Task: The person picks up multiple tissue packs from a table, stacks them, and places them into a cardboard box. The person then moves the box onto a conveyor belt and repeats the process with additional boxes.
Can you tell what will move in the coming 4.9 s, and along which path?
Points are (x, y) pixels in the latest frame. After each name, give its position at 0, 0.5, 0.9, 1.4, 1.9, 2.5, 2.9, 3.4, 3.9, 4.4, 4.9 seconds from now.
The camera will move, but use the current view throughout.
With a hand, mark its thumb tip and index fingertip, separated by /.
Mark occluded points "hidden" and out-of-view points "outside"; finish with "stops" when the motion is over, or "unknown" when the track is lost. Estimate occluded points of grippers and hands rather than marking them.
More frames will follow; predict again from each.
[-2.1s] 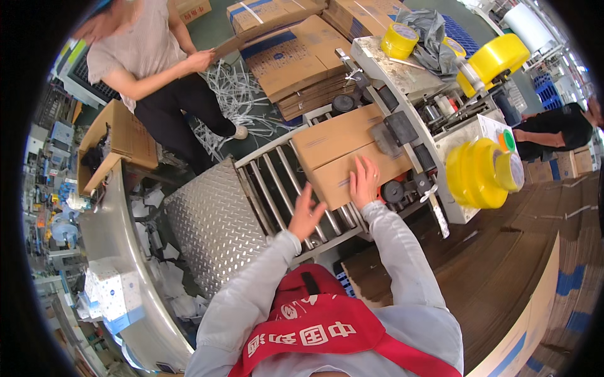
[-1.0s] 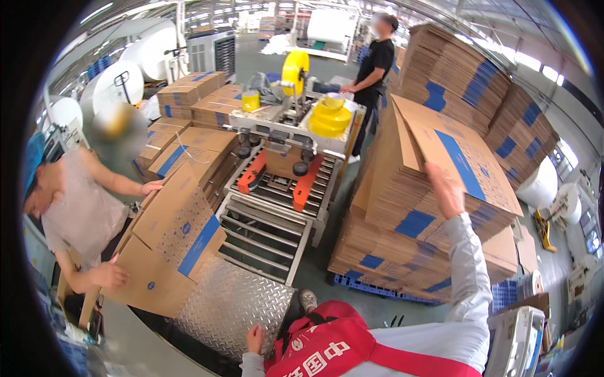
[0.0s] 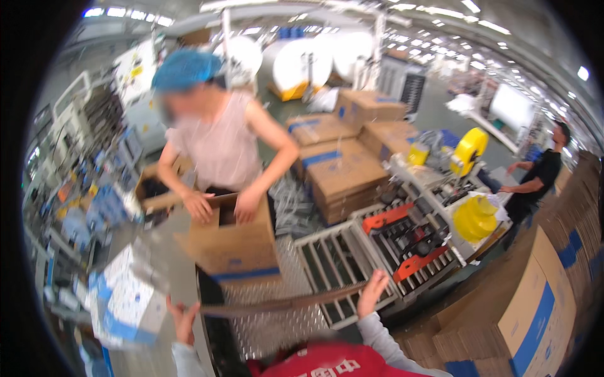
cardboard box with blue stripe: (283, 303) (317, 285) (321, 293) (311, 300) (260, 304) (262, 316) (275, 318) (266, 323) (210, 334) stops
blue and white tissue pack: hidden hidden hidden hidden hidden hidden hidden (104, 318) (107, 310) (133, 326) (143, 333)
blue and white tissue pack: hidden hidden hidden hidden hidden hidden hidden hidden (67, 309) (67, 309) (86, 304)
left hand: (197, 307)/(170, 294) (273, 301)/(248, 296) (317, 357)/(310, 341) (302, 311)/(291, 292) (211, 322)/(204, 313) (241, 323)/(229, 318) (228, 316)/(226, 310) (250, 342)/(241, 342) (121, 326)/(102, 315) (142, 333)/(134, 326) (122, 291)/(114, 291)
right hand: (374, 273)/(377, 270) (369, 248)/(360, 241) (326, 281)/(348, 250) (346, 296)/(335, 282) (337, 295)/(338, 295) (246, 362)/(246, 353) (330, 314)/(345, 293) (320, 306)/(325, 308) (250, 326)/(248, 317) (172, 334)/(149, 308) (178, 342)/(151, 327)

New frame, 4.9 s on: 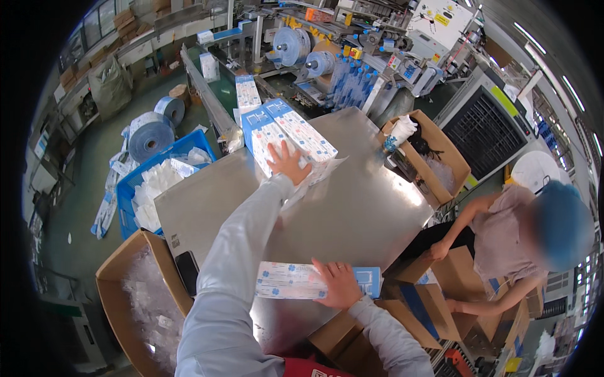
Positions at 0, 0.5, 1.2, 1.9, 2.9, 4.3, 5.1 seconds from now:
blue and white tissue pack: (319, 281) (389, 360) (409, 351) (387, 349) stops
blue and white tissue pack: (269, 141) (285, 214) (348, 365) (337, 359) (337, 359) hidden hidden
blue and white tissue pack: hidden hidden (316, 243) (269, 198) (390, 373) outside hidden
left hand: (311, 170)/(299, 154) (274, 222)/(250, 183) (320, 358)/(336, 353) (256, 202)/(251, 168) (188, 328)/(179, 318) outside unknown
right hand: (318, 298)/(315, 261) (403, 371)/(409, 358) outside/(433, 369) (372, 347)/(375, 340) (395, 367)/(412, 353) (356, 358)/(363, 346) (333, 337)/(335, 325)

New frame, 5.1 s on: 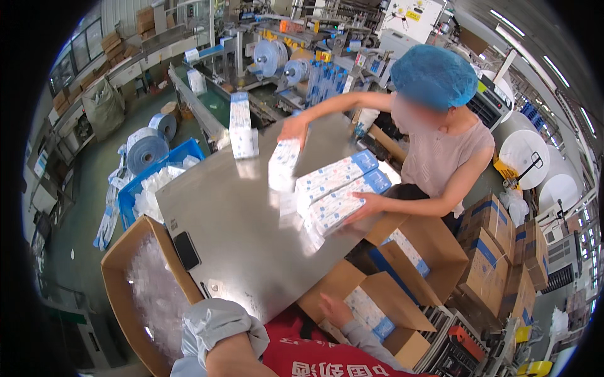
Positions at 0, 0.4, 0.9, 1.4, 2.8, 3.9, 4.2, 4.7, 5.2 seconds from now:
bunch of blue and white tissue packs: (242, 124) (242, 124) (242, 124) (242, 124) (277, 212) (291, 226) (328, 232) (443, 338) (401, 324)
blue and white tissue pack: hidden hidden hidden (184, 79) (253, 127) (255, 241) (267, 230) (403, 349) (366, 348)
left hand: (216, 336)/outside outside/(429, 361) (322, 367)/(351, 307) (228, 203)/(218, 188) (274, 154)/(256, 137) (254, 251)/(257, 247) (264, 270)/(270, 248) (393, 319)/(411, 313) (354, 342)/(386, 316)
right hand: (320, 306)/(322, 296) (333, 313)/(336, 302) (330, 316)/(330, 306) (281, 195)/(283, 184) (309, 286)/(321, 273) (320, 251)/(319, 256) (343, 282)/(344, 267) outside (420, 355)/(417, 352)

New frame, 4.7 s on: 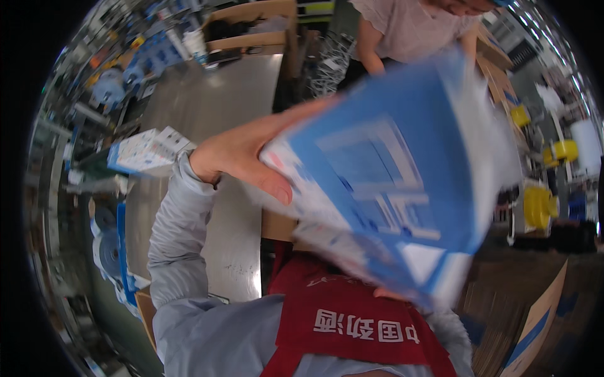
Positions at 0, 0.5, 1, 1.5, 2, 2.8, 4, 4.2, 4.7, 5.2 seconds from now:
cardboard box with blue stripe: (283, 226) (283, 226) (283, 226) (283, 226) (376, 174) (471, 152) (493, 165) stops
cardboard box with blue stripe: (538, 325) (538, 325) (538, 325) (538, 325) (538, 325) (538, 325) (538, 325) (538, 325) (525, 338) (559, 292)
bunch of blue and white tissue packs: (387, 179) (357, 180) (341, 185) (341, 185) (341, 185) (341, 185) hidden hidden hidden hidden
blue and white tissue pack: (373, 212) (356, 226) (345, 225) (345, 225) (345, 225) hidden hidden hidden hidden hidden
left hand: (296, 203)/(326, 174) (336, 231)/(342, 183) (333, 221)/(324, 190) (327, 220)/(320, 194) (303, 202)/(298, 184) (410, 187)/(390, 152) (431, 215)/(431, 202) (360, 214)/(360, 205) (359, 224)/(363, 219) (336, 199)/(336, 196)
right hand: (380, 296)/(364, 280) (419, 192)/(417, 188) (369, 212)/(377, 186) (388, 204)/(396, 186) (401, 186)/(403, 192) (446, 152)/(448, 137) (459, 188)/(466, 180) (440, 218)/(443, 212) (515, 315)/(529, 307) unknown

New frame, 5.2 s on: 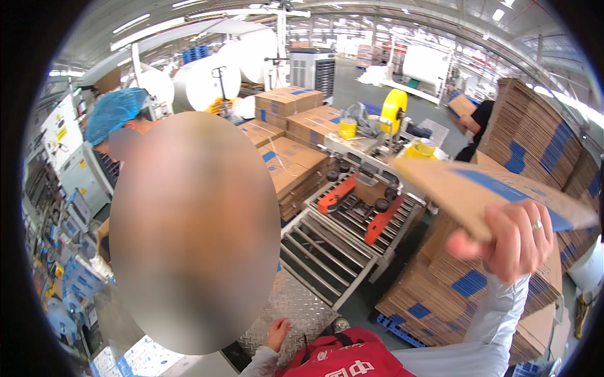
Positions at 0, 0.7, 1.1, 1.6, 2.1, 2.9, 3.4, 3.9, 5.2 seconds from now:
cardboard box with blue stripe: (491, 196) (296, 288) (315, 269) (322, 271) (318, 285) (290, 294) (305, 301) (296, 309) (281, 301)
left hand: (286, 321)/(286, 319) (213, 321)/(177, 330) (280, 303)/(247, 309) (353, 316)/(340, 317) (308, 293)/(288, 281) (267, 335)/(267, 329) (261, 322)/(253, 323) (278, 336)/(256, 341) (142, 354)/(136, 358)
right hand: (450, 229)/(499, 213) (344, 242)/(365, 226) (345, 227)/(336, 210) (322, 239)/(327, 218) (346, 257)/(332, 244) (310, 316)/(305, 311) (341, 275)/(333, 248) (335, 284)/(339, 279) (280, 338)/(275, 334)

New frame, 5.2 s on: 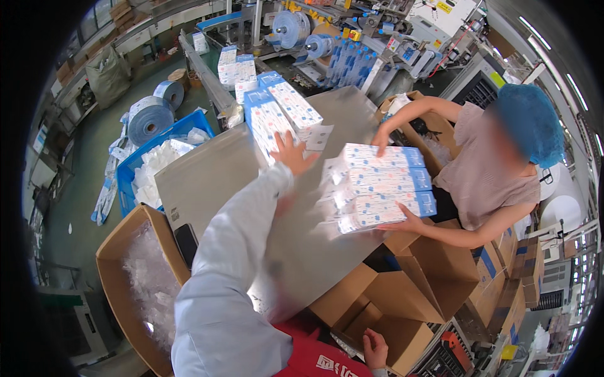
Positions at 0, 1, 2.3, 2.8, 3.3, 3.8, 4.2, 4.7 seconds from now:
blue and white tissue pack: (268, 127) (318, 258) (492, 373) (389, 328) (348, 329) (342, 335) (342, 335) hidden
blue and white tissue pack: (291, 101) (291, 113) (406, 342) (339, 339) (354, 336) stops
blue and white tissue pack: hidden hidden hidden (303, 136) (260, 126) (275, 289) (266, 305) (393, 328)
left hand: (315, 163)/(303, 149) (337, 135)/(328, 129) (389, 327)/(409, 323) (321, 333)/(328, 330) (278, 174)/(257, 163) (219, 304)/(217, 299) (200, 322)/(193, 318) (162, 300)/(161, 300)
right hand: (365, 337)/(368, 330) (297, 287)/(281, 270) outside (380, 334)/(394, 318) (340, 318)/(349, 306) (315, 288)/(310, 262) (327, 294)/(321, 273) (378, 330)/(383, 316)

